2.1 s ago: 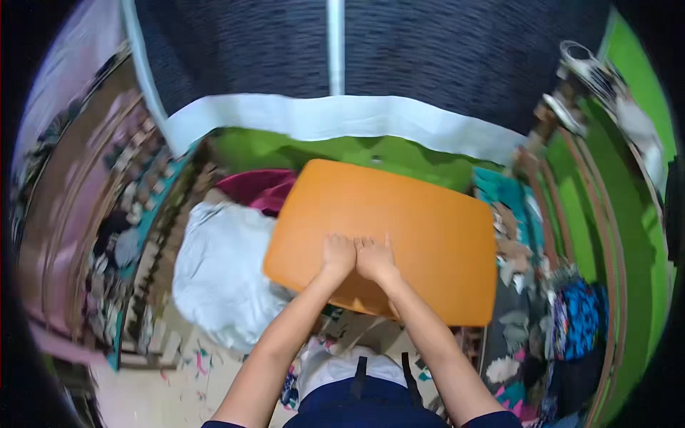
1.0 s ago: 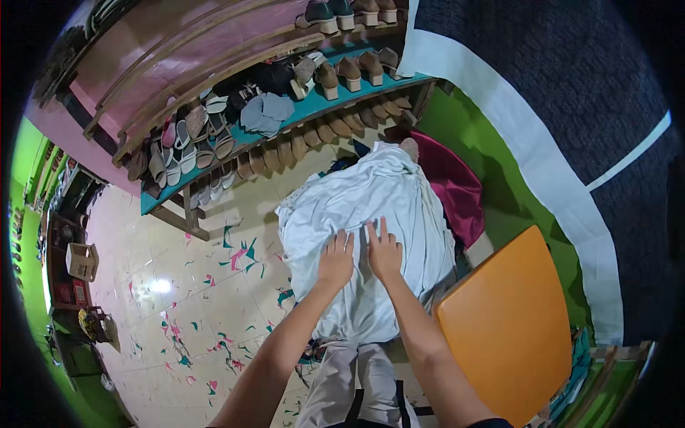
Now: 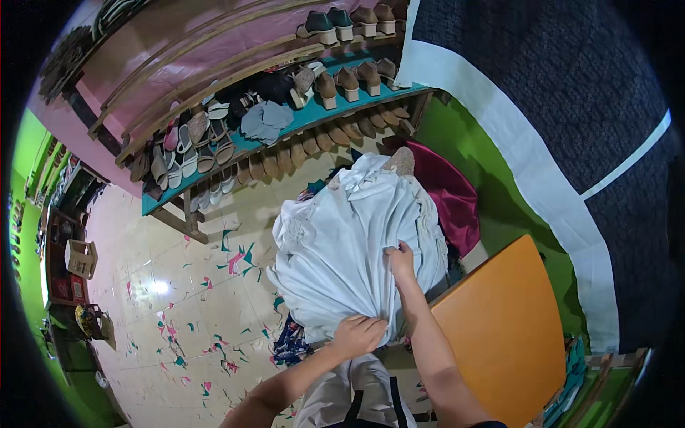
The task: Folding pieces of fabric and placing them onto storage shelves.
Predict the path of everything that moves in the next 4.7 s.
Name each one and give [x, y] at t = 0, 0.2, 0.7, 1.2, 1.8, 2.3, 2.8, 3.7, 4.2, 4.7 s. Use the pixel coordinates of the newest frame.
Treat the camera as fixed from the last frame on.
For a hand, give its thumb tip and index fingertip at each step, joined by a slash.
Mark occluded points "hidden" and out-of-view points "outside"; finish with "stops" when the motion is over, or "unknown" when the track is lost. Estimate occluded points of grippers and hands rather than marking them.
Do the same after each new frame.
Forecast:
large white cloth with dotted edge: [359, 255] [358, 255] [369, 267] [367, 270] [367, 271] [376, 292] [376, 295] [384, 343] [413, 361] [413, 378]
left hand: [382, 328]/[382, 324] [377, 316]/[377, 306] [376, 297]/[377, 273] [356, 274]/[354, 251] [338, 290]/[336, 277] [384, 364]/[391, 352] [359, 347]/[367, 314] [350, 407]/[359, 404] [340, 405]/[342, 400] [343, 387]/[346, 379]
right hand: [386, 247]/[388, 241] [407, 269]/[407, 263] [376, 329]/[376, 320] [379, 339]/[373, 333] [377, 338]/[379, 330] [393, 317]/[381, 320] [387, 331]/[385, 324] [400, 362]/[400, 350] [428, 406]/[428, 383] outside

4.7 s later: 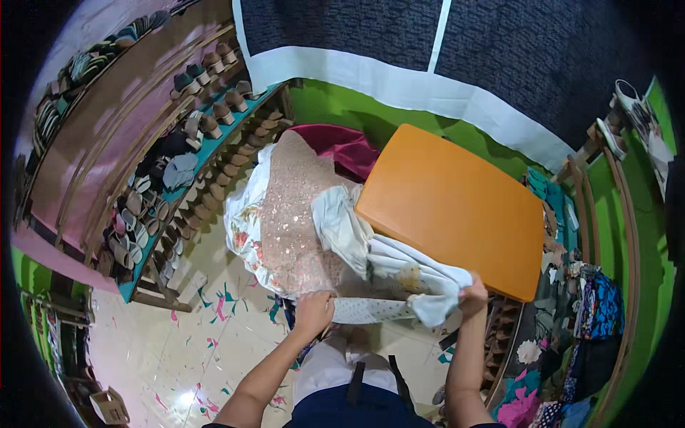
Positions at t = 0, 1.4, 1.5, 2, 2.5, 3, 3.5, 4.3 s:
large white cloth with dotted edge: [385, 262] [382, 282] [380, 282] [418, 262] [509, 237] [514, 190] [476, 216] [471, 224]
left hand: [333, 300]/[332, 294] [416, 227]/[413, 214] [415, 227]/[414, 213] [418, 166]/[418, 153] [457, 127]/[447, 120] [482, 111]/[471, 105] [444, 179]/[440, 170] [370, 274]/[371, 261]
right hand: [463, 295]/[451, 279] [462, 286]/[468, 275] [447, 288]/[455, 278] [468, 283]/[467, 280] [599, 216]/[599, 208] [605, 148]/[603, 143] [530, 184]/[529, 189] [387, 269]/[385, 260]

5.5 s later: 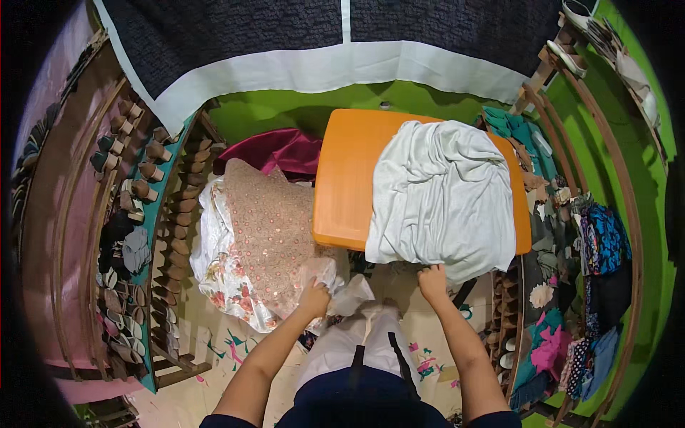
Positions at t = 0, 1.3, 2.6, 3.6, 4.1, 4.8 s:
large white cloth with dotted edge: [442, 203] [439, 197] [456, 189] [441, 199] [456, 194] [442, 198]
left hand: [325, 303]/[325, 300] [328, 270]/[325, 262] [358, 182]/[352, 179] [407, 239]/[391, 237] [350, 199]/[345, 194] [424, 258]/[420, 258]
right hand: [420, 279]/[421, 278] [342, 278]/[337, 269] [538, 188]/[537, 190] [499, 202]/[501, 203] [538, 197]/[539, 195] [504, 198]/[503, 196]

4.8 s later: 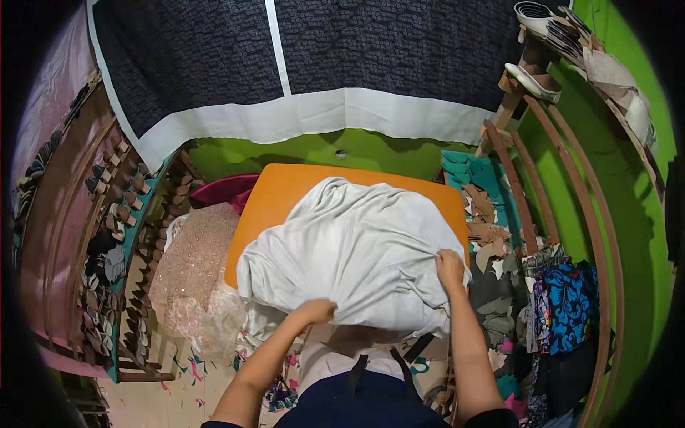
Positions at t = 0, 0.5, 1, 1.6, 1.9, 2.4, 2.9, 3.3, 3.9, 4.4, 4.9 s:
large white cloth with dotted edge: [355, 257] [348, 268] [335, 315] [337, 359] [346, 315] [353, 235] [352, 188] [354, 228] [358, 240] [355, 254] [352, 262]
left hand: [329, 316]/[327, 314] [319, 291]/[317, 287] [259, 304]/[257, 295] [250, 317]/[245, 294] [234, 244]/[236, 230] [259, 168]/[262, 155] [287, 118]/[289, 110] [292, 177]/[298, 166] [289, 217]/[297, 205] [282, 250]/[284, 249] [313, 248]/[316, 241]
right hand: [436, 256]/[436, 255] [442, 269]/[442, 264] [439, 345]/[443, 337] [509, 309]/[511, 298] [515, 250]/[514, 239] [461, 156]/[461, 152] [444, 123]/[444, 123] [427, 187]/[431, 184] [448, 220]/[441, 209] [442, 259]/[439, 257] [429, 266]/[434, 253]

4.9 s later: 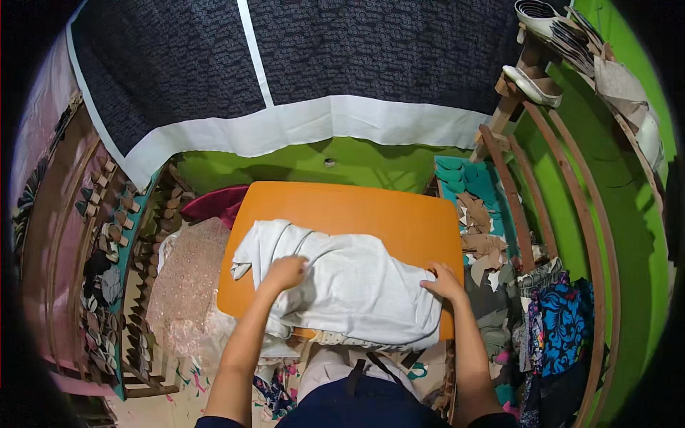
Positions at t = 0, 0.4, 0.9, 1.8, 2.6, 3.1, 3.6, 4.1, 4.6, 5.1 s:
large white cloth with dotted edge: [342, 284] [341, 284] [352, 248] [353, 261] [340, 283] [310, 341] [336, 410] [347, 424] [311, 374] [312, 322]
left hand: [301, 272]/[304, 263] [290, 243]/[292, 234] [300, 214]/[295, 201] [303, 242]/[301, 230] [321, 292]/[315, 285] [275, 328]/[279, 315] [337, 407]/[345, 402] outside [271, 390]/[275, 385] [269, 400]/[268, 397]
right hand: [422, 284]/[428, 270] [425, 275]/[431, 264] [430, 220]/[439, 208] [433, 243]/[430, 241] [394, 306]/[397, 298] [387, 356]/[382, 347] outside [443, 418]/[444, 410] [351, 391]/[358, 387] [367, 340]/[385, 333]

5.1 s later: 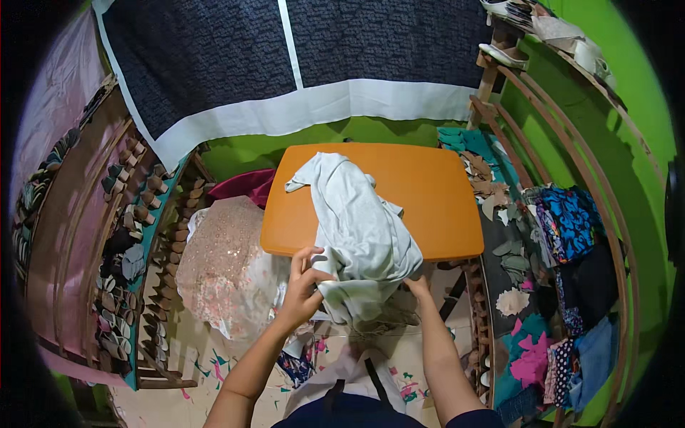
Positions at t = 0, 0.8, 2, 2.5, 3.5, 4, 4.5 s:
large white cloth with dotted edge: [359, 241] [369, 254] [357, 377] [334, 336] [385, 242] [386, 186] [373, 159]
left hand: [332, 285]/[333, 279] [318, 300]/[325, 293] [285, 314]/[294, 300] [201, 246]/[209, 240] [260, 187]/[262, 178] [268, 139]/[268, 136] [283, 110]/[284, 106]
right hand: [402, 279]/[417, 275] [436, 296]/[436, 293] [460, 324]/[457, 322] [528, 262]/[538, 246] [521, 191]/[513, 182] [506, 129]/[503, 120] [476, 105]/[476, 98]

